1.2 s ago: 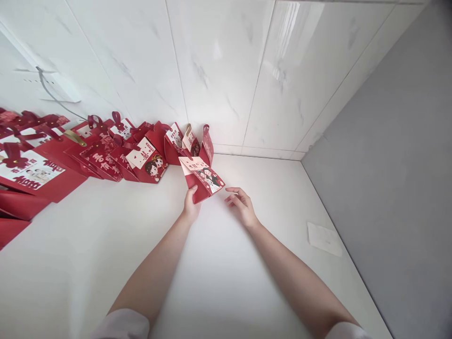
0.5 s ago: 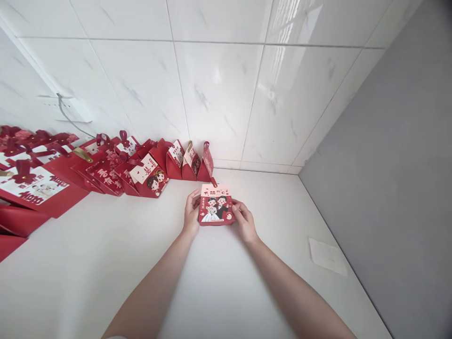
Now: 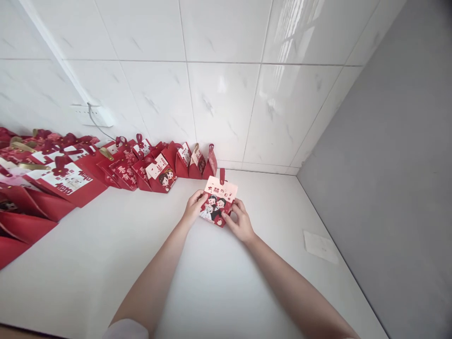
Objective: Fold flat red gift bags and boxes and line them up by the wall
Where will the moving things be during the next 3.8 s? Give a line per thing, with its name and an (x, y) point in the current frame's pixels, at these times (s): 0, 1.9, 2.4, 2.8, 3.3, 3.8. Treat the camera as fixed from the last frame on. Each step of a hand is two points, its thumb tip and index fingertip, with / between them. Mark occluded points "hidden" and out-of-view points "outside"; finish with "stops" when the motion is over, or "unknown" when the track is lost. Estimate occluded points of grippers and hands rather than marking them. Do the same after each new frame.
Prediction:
red bride-and-groom gift box with red ribbon loop: (218, 202) hidden outside outside hidden hidden
right hand: (223, 215)/(224, 213) (202, 294)/(194, 299) (202, 293)/(195, 299) (200, 289)/(194, 293) (198, 285)/(193, 287) (196, 283)/(193, 281)

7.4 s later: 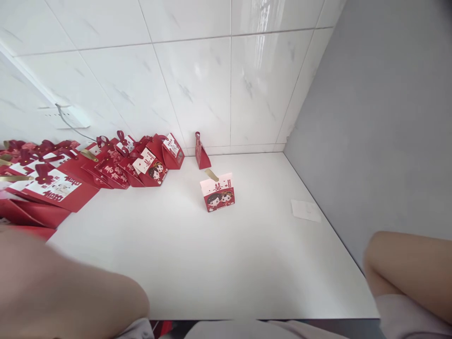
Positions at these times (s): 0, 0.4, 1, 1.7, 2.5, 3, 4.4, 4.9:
red cartoon-couple gift box with gold ribbon loop: (218, 194) (220, 193) (220, 200) (222, 202) (223, 207) (222, 207) (223, 212) (223, 212)

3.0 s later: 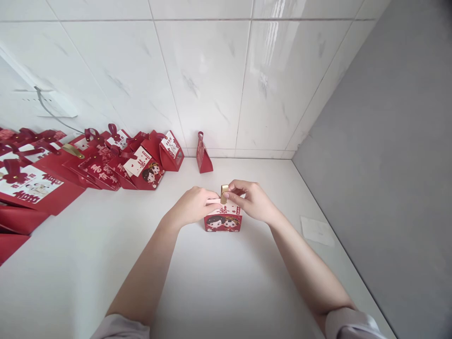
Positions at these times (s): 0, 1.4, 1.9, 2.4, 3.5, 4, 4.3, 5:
red cartoon-couple gift box with gold ribbon loop: (223, 217) (223, 221) (224, 222) (224, 219) (224, 187) (224, 187) (221, 185) (215, 185)
left hand: (219, 203)/(207, 210) (215, 206)/(203, 207) (226, 207)/(214, 212) (227, 201)/(217, 212) (211, 189)/(212, 186) (213, 196)/(217, 195) (215, 203)/(213, 198) (206, 195)/(206, 194)
right hand: (226, 192)/(229, 199) (228, 204)/(235, 211) (229, 203)/(219, 192) (229, 194)/(233, 198) (238, 189)/(232, 185) (243, 195)/(234, 185) (239, 200)/(232, 192) (231, 204)/(226, 191)

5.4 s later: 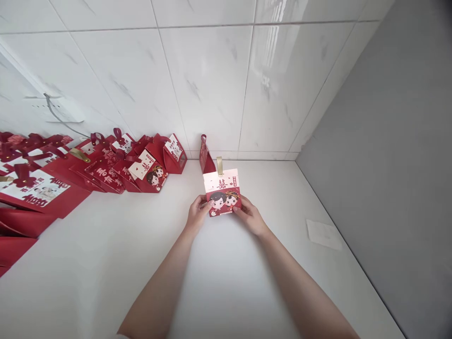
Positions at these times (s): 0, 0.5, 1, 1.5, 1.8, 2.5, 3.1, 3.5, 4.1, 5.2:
left hand: (214, 200)/(212, 200) (214, 202)/(212, 199) (213, 201)/(211, 198) (207, 198)/(208, 201) (207, 198)/(209, 200) (207, 198)/(209, 201) (207, 198)/(209, 201) (207, 198)/(209, 201) (208, 200)/(209, 192) (214, 209)/(218, 192)
right hand: (235, 207)/(230, 197) (233, 206)/(231, 194) (233, 206)/(231, 195) (231, 211)/(231, 193) (233, 209)/(231, 194) (233, 208)/(232, 193) (233, 209)/(232, 194) (233, 209)/(232, 194) (228, 218)/(243, 189) (230, 213)/(226, 199)

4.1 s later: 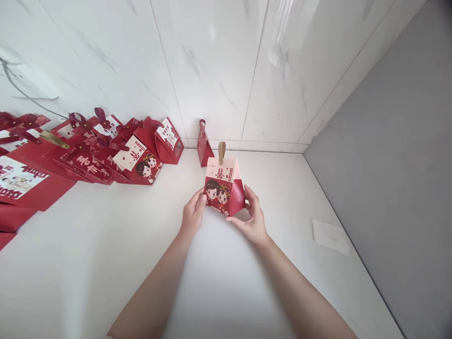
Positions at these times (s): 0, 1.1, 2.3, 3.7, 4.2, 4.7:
red cartoon-couple gift box with gold ribbon loop: (224, 188) (223, 192) (212, 187) (225, 189) stops
left hand: (205, 197)/(207, 187) (213, 209)/(217, 187) (185, 193)/(204, 185) (196, 194)/(213, 187) (198, 196)/(211, 186) (203, 196)/(214, 187)
right hand: (228, 219)/(246, 186) (230, 211)/(226, 195) (229, 209)/(229, 197) (235, 203)/(231, 196) (236, 202)/(231, 196) (235, 206)/(237, 189)

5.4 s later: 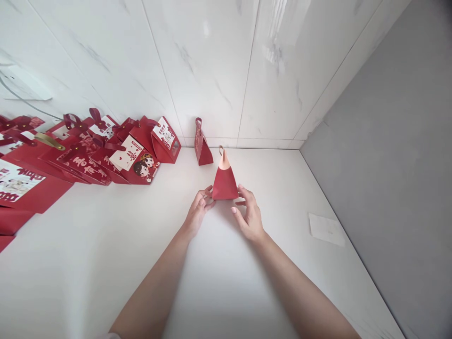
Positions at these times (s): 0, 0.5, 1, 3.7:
red cartoon-couple gift box with gold ribbon loop: (225, 181) (219, 189) (229, 196) outside
left hand: (202, 198)/(213, 196) (222, 215)/(216, 206) (201, 194)/(202, 190) outside
right hand: (232, 208)/(237, 186) (231, 208)/(230, 209) (242, 194)/(247, 183) (208, 257)/(205, 256)

